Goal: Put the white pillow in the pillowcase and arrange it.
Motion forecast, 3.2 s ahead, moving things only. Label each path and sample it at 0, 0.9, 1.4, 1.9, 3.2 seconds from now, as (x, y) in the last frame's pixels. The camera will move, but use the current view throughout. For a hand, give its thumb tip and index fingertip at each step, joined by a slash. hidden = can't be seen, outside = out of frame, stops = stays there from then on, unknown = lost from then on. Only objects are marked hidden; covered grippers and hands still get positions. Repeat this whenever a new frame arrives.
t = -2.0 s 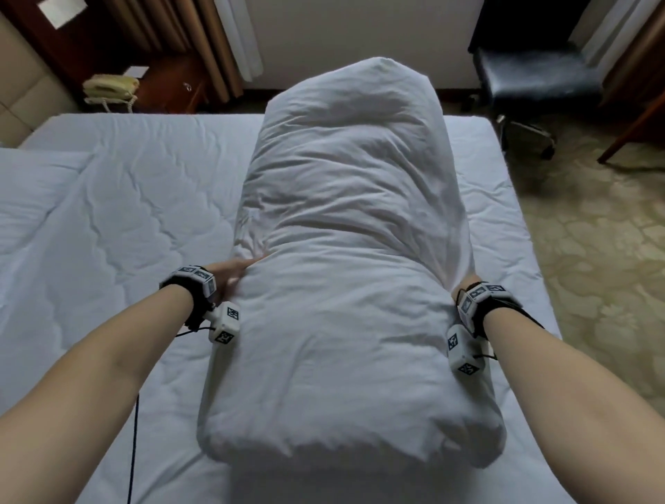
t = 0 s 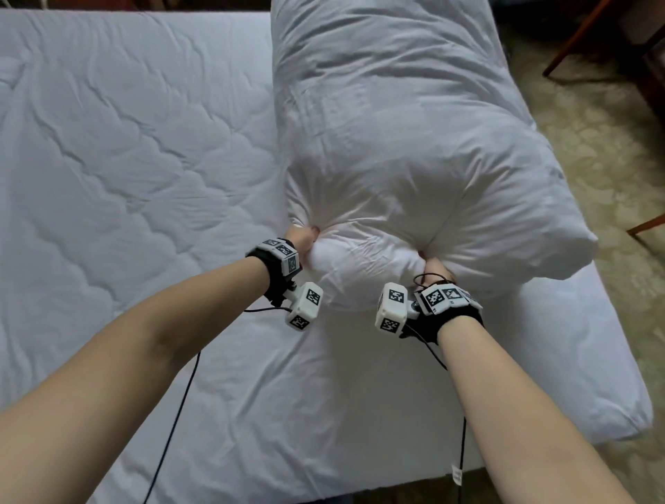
plump wrinkled white pillow: (410, 130) (192, 166) (91, 219) (72, 192) (172, 185)
left hand: (318, 230)/(306, 228) (53, 222)/(70, 234) outside outside (88, 158)/(73, 154)

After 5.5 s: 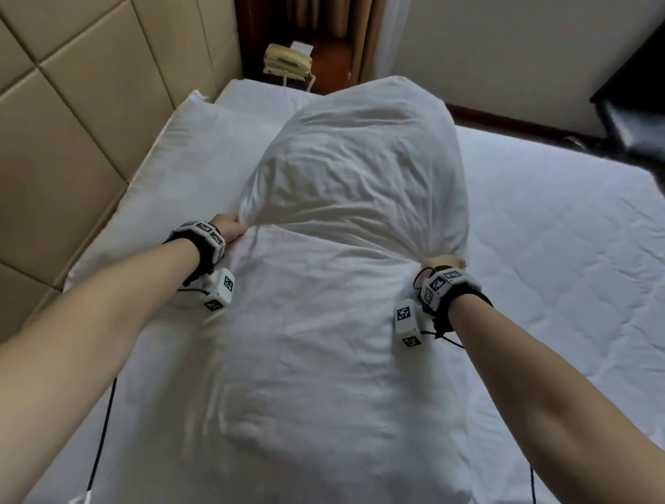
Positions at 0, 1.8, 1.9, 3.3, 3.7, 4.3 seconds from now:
plump wrinkled white pillow: (343, 265) (371, 273) (376, 276) hidden hidden (360, 252)
smooth white checkered pillow: (182, 187) (182, 187) (182, 187) hidden hidden (210, 186)
left hand: (248, 232)/(242, 233) (217, 277)/(208, 300) (224, 277)/(223, 295) unknown
right hand: (418, 263)/(442, 264) (280, 341)/(276, 386) (278, 348)/(291, 399) unknown

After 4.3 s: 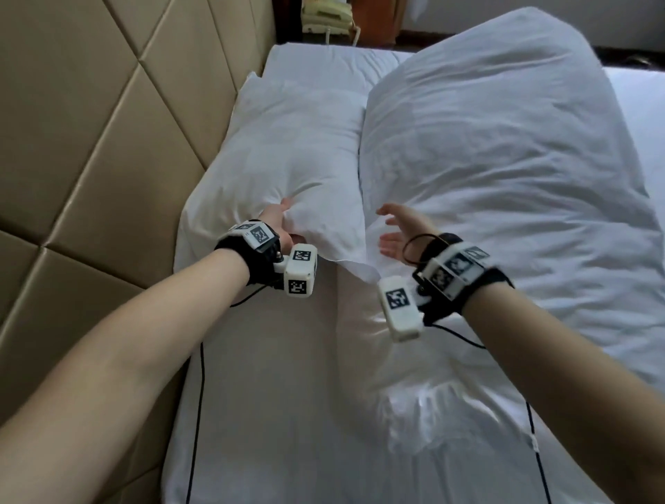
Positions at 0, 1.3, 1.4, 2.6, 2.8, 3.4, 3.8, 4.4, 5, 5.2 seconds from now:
plump wrinkled white pillow: (509, 234) (509, 234) (509, 234) (474, 188) (464, 193) (454, 190) (393, 198) (390, 236) (391, 252) (396, 249)
smooth white checkered pillow: (286, 171) (305, 156) (303, 162) (259, 142) (242, 141) (219, 140) (213, 130) (234, 130) (267, 148) (277, 147)
left hand: (298, 200)/(305, 213) (353, 194)/(337, 182) (345, 191)/(331, 177) (230, 138)/(230, 137) (213, 130)/(216, 130) (184, 127)/(188, 126) (175, 126)/(176, 129) (255, 163)/(188, 130) (254, 171)/(238, 166) (274, 164)/(261, 157)
right hand: (374, 216)/(375, 227) (346, 250)/(343, 242) (373, 238)/(366, 228) (355, 231)/(347, 230) (349, 220)/(339, 220) (332, 217)/(319, 215) (253, 194)/(253, 201) (345, 201)/(336, 171) (386, 263)/(423, 194) (385, 264)/(418, 199)

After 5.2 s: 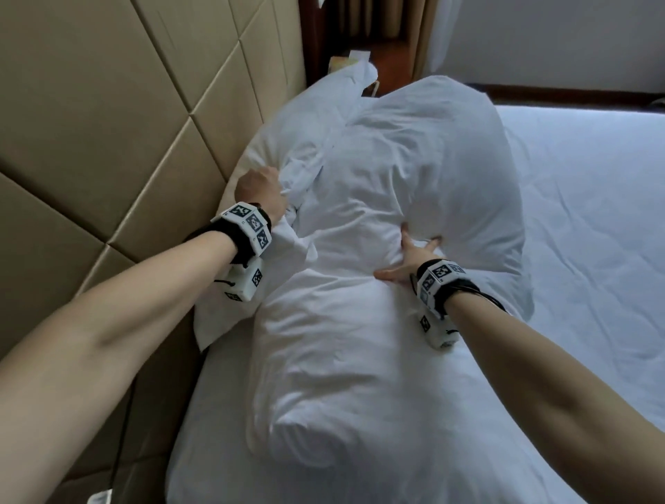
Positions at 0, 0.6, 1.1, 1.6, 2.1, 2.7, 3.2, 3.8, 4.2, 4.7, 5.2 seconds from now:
plump wrinkled white pillow: (384, 265) (457, 502) (457, 502) (457, 502) (457, 502) outside (498, 255) (333, 421) (312, 370) (337, 373) (338, 381)
smooth white checkered pillow: (281, 177) (323, 176) (459, 198) (497, 286) (416, 264) (381, 263) (384, 263) (350, 212) (306, 176) (312, 192) (314, 204)
left hand: (279, 190)/(271, 185) (347, 218)/(352, 212) (522, 241)/(548, 236) (643, 333)/(589, 348) (345, 222)/(302, 205) (330, 243)/(295, 250) (323, 249)/(314, 255) (276, 193)/(264, 189) (230, 160)/(212, 164) (250, 166)/(234, 183) (234, 223)/(218, 242)
right hand: (371, 276)/(404, 222) (358, 159)/(373, 155) (508, 158)/(540, 142) (566, 261)/(584, 262) (484, 269)/(503, 274) (441, 273)/(467, 274) (440, 271)/(467, 256) (419, 211)/(430, 206) (369, 171)/(386, 166) (387, 200)/(411, 196) (393, 256)/(400, 266)

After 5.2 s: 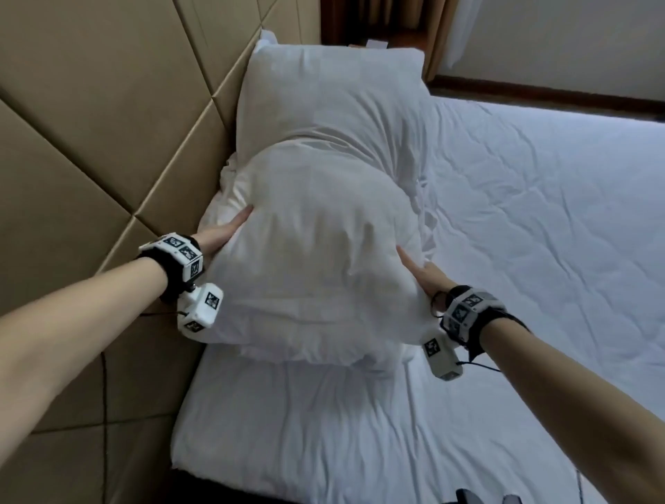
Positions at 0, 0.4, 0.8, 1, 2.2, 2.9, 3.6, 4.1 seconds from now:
plump wrinkled white pillow: (338, 355) (338, 355) (423, 236) (426, 237) (430, 197) (421, 197) (442, 238) (442, 238)
smooth white checkered pillow: (327, 192) (311, 207) (315, 213) (321, 210) (347, 183) (338, 177) (349, 194) (350, 195)
left hand: (253, 205)/(235, 222) (218, 230)/(187, 240) (322, 321)/(342, 268) (334, 276)/(340, 247) (436, 277)/(444, 256) (425, 279)/(420, 273) (267, 177)/(229, 199) (293, 177)/(266, 171)
right hand: (397, 245)/(402, 256) (364, 274)/(371, 296) (393, 314)/(392, 318) (390, 271)/(392, 264) (422, 153)/(430, 152) (415, 139)/(422, 150) (413, 114)/(418, 113) (425, 135)/(432, 137)

